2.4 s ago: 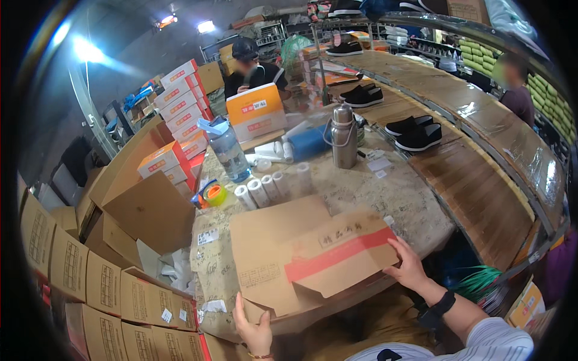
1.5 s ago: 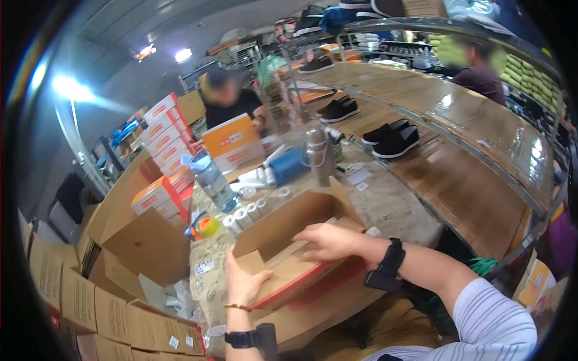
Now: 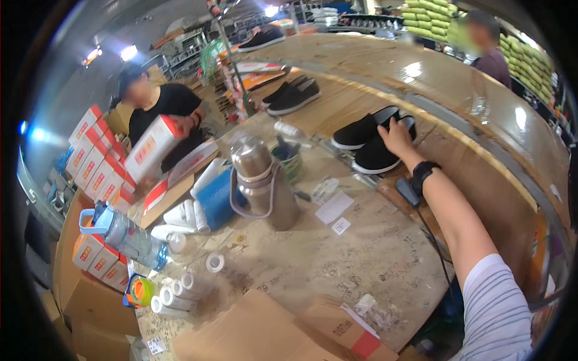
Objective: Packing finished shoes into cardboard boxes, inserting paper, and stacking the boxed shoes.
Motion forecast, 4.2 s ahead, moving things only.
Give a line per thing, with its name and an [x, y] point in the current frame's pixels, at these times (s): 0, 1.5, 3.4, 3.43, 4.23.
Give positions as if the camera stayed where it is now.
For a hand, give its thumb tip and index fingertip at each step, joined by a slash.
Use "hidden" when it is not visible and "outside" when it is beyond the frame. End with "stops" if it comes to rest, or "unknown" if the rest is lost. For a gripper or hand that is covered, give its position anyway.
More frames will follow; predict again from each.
pair of black slip-on shoes: [375, 142] outside hidden hidden hidden
right hand: [377, 128]/[391, 118] [419, 346]/[400, 345] outside outside unknown

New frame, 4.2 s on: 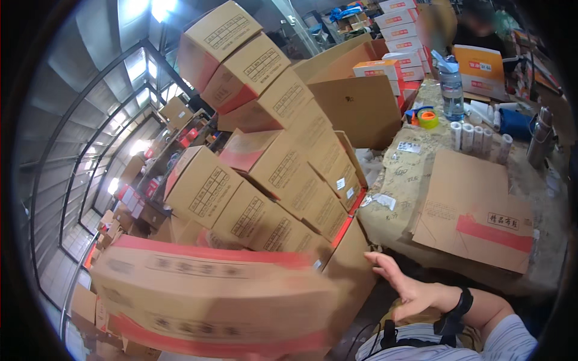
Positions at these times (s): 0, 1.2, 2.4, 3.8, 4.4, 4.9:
brown shoebox with red stripe: [212, 298] hidden [205, 262] stops
white label roll: [504, 149] [504, 149] [471, 210] [381, 276] [376, 284] [379, 281]
left hand: [221, 308]/[213, 284] [413, 254]/[413, 237] [459, 223]/[453, 205] [329, 294]/[320, 290] [372, 289]/[370, 282] [298, 289]/[291, 292]
right hand: [391, 322]/[376, 256] [477, 273]/[476, 262] [478, 216]/[479, 212] [393, 277]/[389, 277] [382, 295]/[385, 289] [390, 283]/[388, 280]

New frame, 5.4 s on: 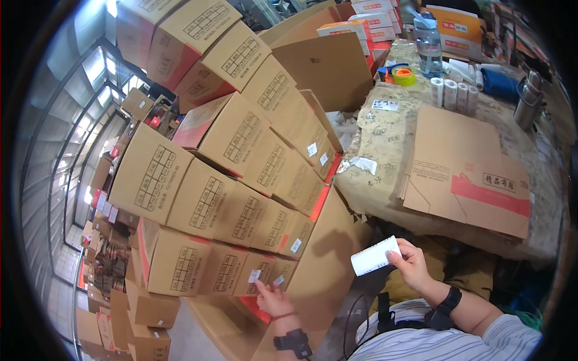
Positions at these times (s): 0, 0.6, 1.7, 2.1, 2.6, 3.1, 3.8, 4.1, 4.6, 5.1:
white label roll: [376, 256] [372, 252] [374, 251] [371, 255] [372, 261] [368, 260] [374, 252] [405, 221] [500, 107] [497, 106]
small white printed sticker: hidden hidden [265, 272] [232, 267] stops
left hand: [259, 281]/[264, 288] [360, 260]/[354, 246] [261, 277]/[255, 285] [256, 277]/[235, 275] [364, 269]/[359, 254] [358, 275]/[354, 279] [221, 295]/[245, 258] [373, 291]/[378, 259] [397, 243]/[398, 218] [408, 227]/[405, 210]
right hand: [387, 255]/[384, 255] [385, 255]/[379, 249] [386, 257]/[383, 249] [383, 259]/[380, 253] [380, 269]/[383, 258] [378, 265]/[377, 256] [386, 254]/[382, 249] [415, 228]/[412, 221] [503, 110]/[506, 107] [479, 105]/[476, 95]

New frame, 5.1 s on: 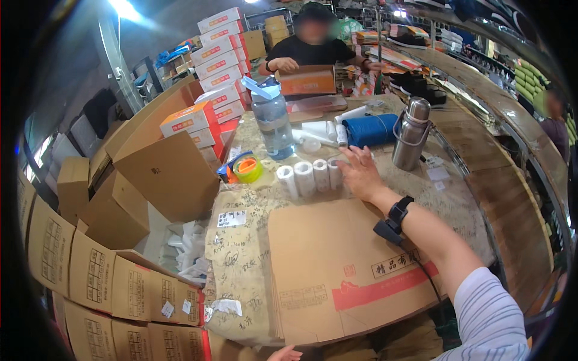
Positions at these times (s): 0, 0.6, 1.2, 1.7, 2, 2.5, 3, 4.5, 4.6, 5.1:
white label roll: [335, 173] [331, 344] outside outside outside outside outside outside outside outside
left hand: outside/[291, 345] outside/[305, 337] outside outside outside outside outside outside outside outside
right hand: [346, 175]/[340, 165] [341, 333]/[333, 330] outside outside outside outside outside outside outside outside

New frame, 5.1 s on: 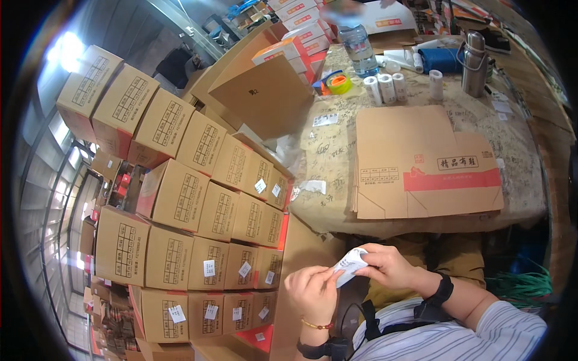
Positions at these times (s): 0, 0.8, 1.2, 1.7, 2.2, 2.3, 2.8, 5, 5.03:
white label roll: [350, 266] [343, 271] [342, 266] [341, 268] [341, 275] [339, 276] [345, 270] [422, 82] [422, 82]
white label roll: [399, 87] [399, 87] [399, 87] [399, 87] [399, 87] [399, 87] [399, 87] [360, 245] [359, 246]
small white printed sticker: hidden hidden [154, 297] [151, 286] [149, 271] [126, 257] [122, 255] stops
left hand: [336, 274]/[332, 271] [341, 283]/[339, 283] [202, 278]/[160, 295] [209, 279]/[157, 286] [144, 276]/[132, 272] [125, 262]/[115, 256] [192, 258]/[164, 253] [356, 253]/[341, 236] [352, 253]/[339, 238]
right hand: [356, 274]/[363, 266] [356, 269]/[358, 265] [356, 268]/[359, 267] [355, 271]/[357, 270] [355, 275]/[356, 275] [353, 277]/[355, 276] [356, 274]/[356, 270] [375, 247]/[372, 244] [375, 249]/[371, 245]

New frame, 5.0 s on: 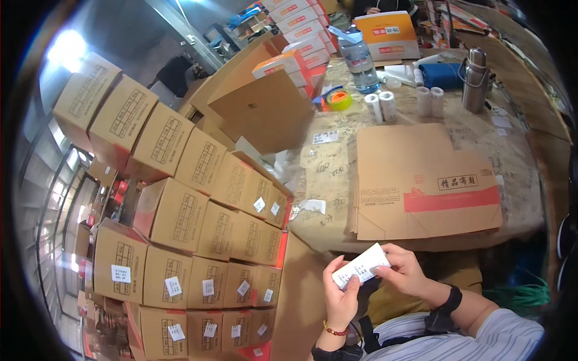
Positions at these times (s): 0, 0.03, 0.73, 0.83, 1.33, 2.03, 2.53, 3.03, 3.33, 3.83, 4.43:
white label roll: [360, 267] [359, 269] [369, 250] [371, 252] [363, 262] [372, 266] [378, 241] [382, 248] [372, 257] [381, 266] [374, 265]
small white printed sticker: hidden hidden [321, 272] [245, 241] [185, 229] stops
small white printed sticker: hidden hidden hidden hidden hidden hidden [320, 263] [226, 234] stops
left hand: [356, 274]/[341, 258] [352, 274]/[339, 259] [315, 274]/[307, 278] [254, 265]/[244, 255] [329, 269]/[305, 239] [359, 274]/[353, 270] [309, 263]/[303, 264] [259, 250]/[264, 236] [365, 271]/[349, 248] [356, 266]/[359, 260] [355, 274]/[348, 271]
right hand: [375, 269]/[372, 265] [374, 271]/[371, 266] [385, 247]/[376, 247] [387, 248]/[377, 248] [378, 265]/[374, 261] [373, 272]/[373, 265] [389, 242]/[383, 243] [396, 247]/[389, 247] [382, 261]/[375, 254] [384, 274]/[384, 265] [376, 272]/[379, 263]

